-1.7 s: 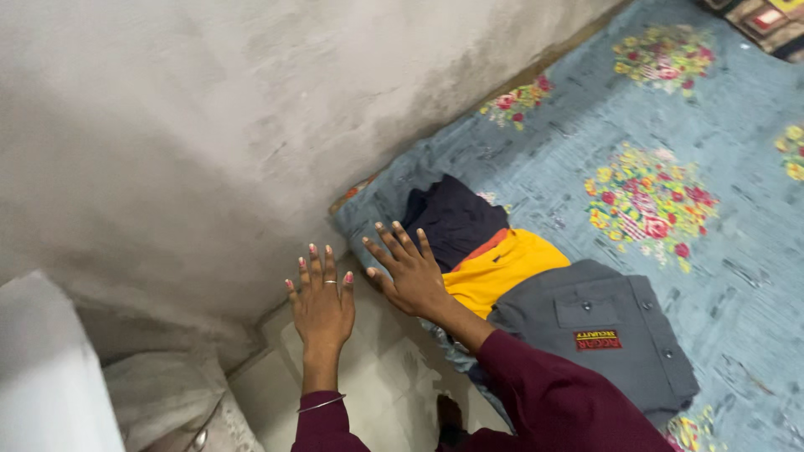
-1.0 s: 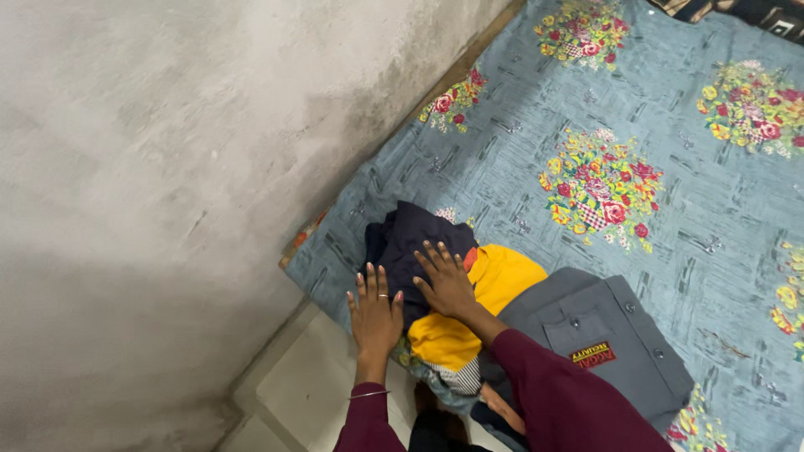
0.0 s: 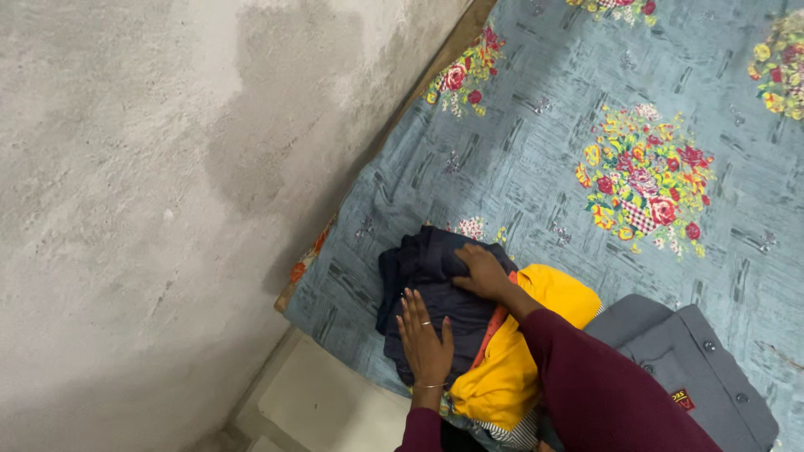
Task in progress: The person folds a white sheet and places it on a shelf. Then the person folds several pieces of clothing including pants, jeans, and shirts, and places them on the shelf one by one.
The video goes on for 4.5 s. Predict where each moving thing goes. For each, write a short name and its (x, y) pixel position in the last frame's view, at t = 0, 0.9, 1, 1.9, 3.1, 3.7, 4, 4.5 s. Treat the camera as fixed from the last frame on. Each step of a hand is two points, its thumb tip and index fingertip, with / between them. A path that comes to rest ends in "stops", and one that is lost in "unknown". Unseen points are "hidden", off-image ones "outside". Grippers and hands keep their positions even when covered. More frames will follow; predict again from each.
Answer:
dark navy folded garment: (446, 295) (454, 299) (453, 293) (455, 267) (407, 402) outside outside outside
left hand: (447, 316)/(414, 289) (416, 311)/(381, 308) (408, 305)/(395, 304) (386, 299)/(416, 281) (354, 448)/(359, 398) outside outside outside
right hand: (455, 282)/(456, 251) (464, 282)/(454, 272) (464, 278)/(453, 267) (478, 242)/(463, 228) (383, 388)/(379, 385) outside outside outside

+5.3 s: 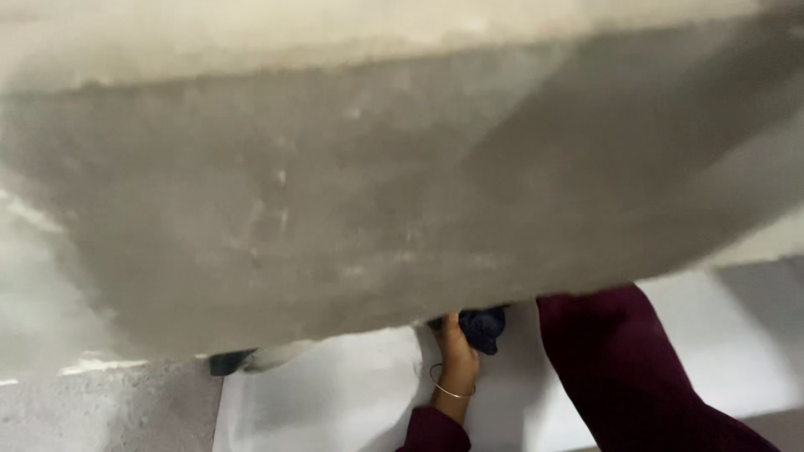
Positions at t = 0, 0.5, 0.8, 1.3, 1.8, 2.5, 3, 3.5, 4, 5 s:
dark navy folded garment: (480, 326) (474, 337) (470, 344) (458, 317) (464, 289) (476, 310) (474, 302) (473, 312) (475, 273) (475, 273)
left hand: (454, 307)/(455, 296) (450, 291)/(440, 278) (440, 336)/(419, 317) (418, 317)/(416, 304) (479, 330)/(471, 279) (471, 309)/(449, 275) (474, 301)/(446, 271) (463, 273)/(445, 261) (481, 290)/(461, 267) (733, 438)/(715, 381)
right hand: (505, 201)/(498, 177) (482, 198)/(478, 173) (485, 208)/(481, 179) (489, 344)/(470, 298) (483, 337)/(463, 294) (444, 252)/(444, 235) (455, 243)/(455, 232) (461, 267)/(458, 256) (480, 281)/(485, 250) (756, 445)/(789, 413)

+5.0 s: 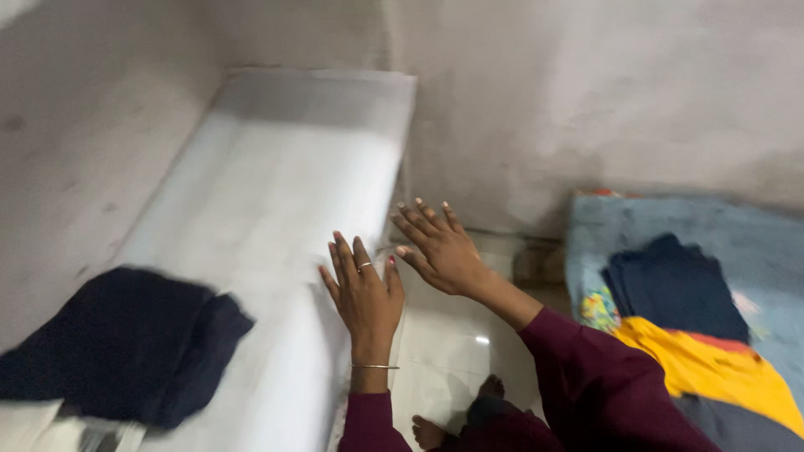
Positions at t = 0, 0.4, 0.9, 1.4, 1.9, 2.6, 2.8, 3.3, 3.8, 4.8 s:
blue folded pants: (672, 289) (672, 289) (672, 289) (672, 289) (664, 307) (658, 310) (660, 298) (655, 283) (607, 277) (407, 274)
left hand: (391, 261)/(356, 238) (512, 247)/(485, 217) (617, 277)/(600, 239) (630, 309)/(609, 270) (647, 307)/(621, 264) (631, 302)/(617, 292) (635, 285)/(625, 284) (609, 261)/(612, 274) (547, 268)/(553, 271) (356, 302)/(362, 266)
right hand: (399, 252)/(395, 214) (523, 239)/(529, 207) (639, 266)/(650, 246) (661, 299)/(675, 285) (678, 326)/(702, 325) (681, 307)/(674, 304) (686, 298)/(670, 294) (683, 284)/(669, 273) (651, 264)/(633, 249) (437, 221)/(419, 214)

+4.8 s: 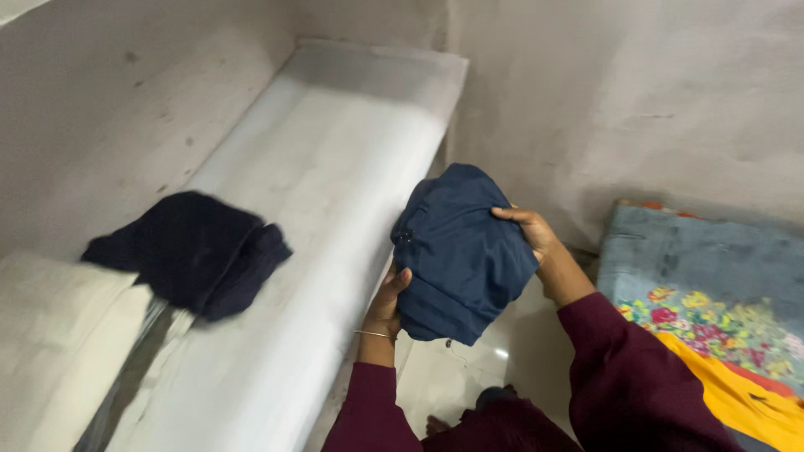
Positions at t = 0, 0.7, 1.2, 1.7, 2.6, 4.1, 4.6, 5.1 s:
blue folded pants: (460, 255) (299, 226) (230, 263) (208, 266) (230, 269) (198, 246) stops
left hand: (409, 273)/(416, 245) (242, 271)/(223, 240) (124, 287)/(94, 284) (85, 301)/(64, 297) (125, 261)/(90, 260) (180, 278)/(120, 266) (203, 279)/(148, 272) (204, 272)/(152, 268)
right hand: (495, 212)/(477, 203) (266, 167)/(248, 154) (126, 180)/(123, 185) (74, 164)/(71, 174) (94, 170)/(88, 183) (149, 268)/(138, 243) (175, 269)/(162, 241) (208, 267)/(195, 240)

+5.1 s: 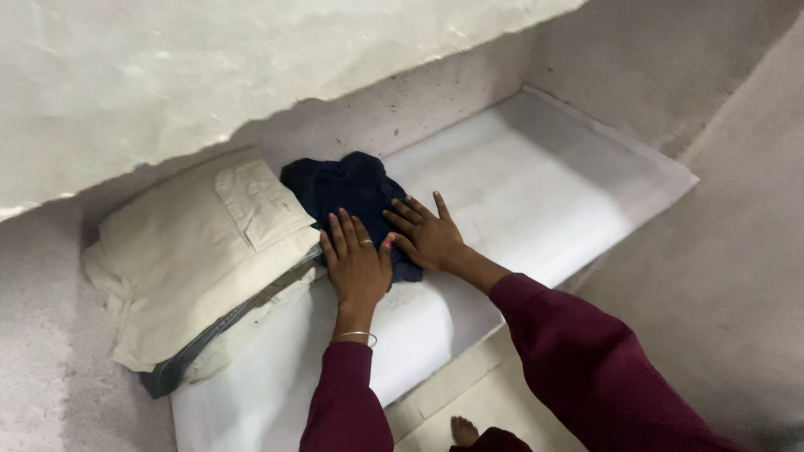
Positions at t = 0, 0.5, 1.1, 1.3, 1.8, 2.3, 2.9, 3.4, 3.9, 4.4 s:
left hand: (388, 241)/(352, 217) (467, 249)/(438, 215) (626, 298)/(605, 252) (676, 317)/(661, 270) (787, 373)/(771, 319) outside outside outside outside outside
right hand: (392, 238)/(389, 211) (481, 243)/(484, 211) (644, 285)/(661, 254) (687, 303)/(710, 278) outside outside outside outside outside outside

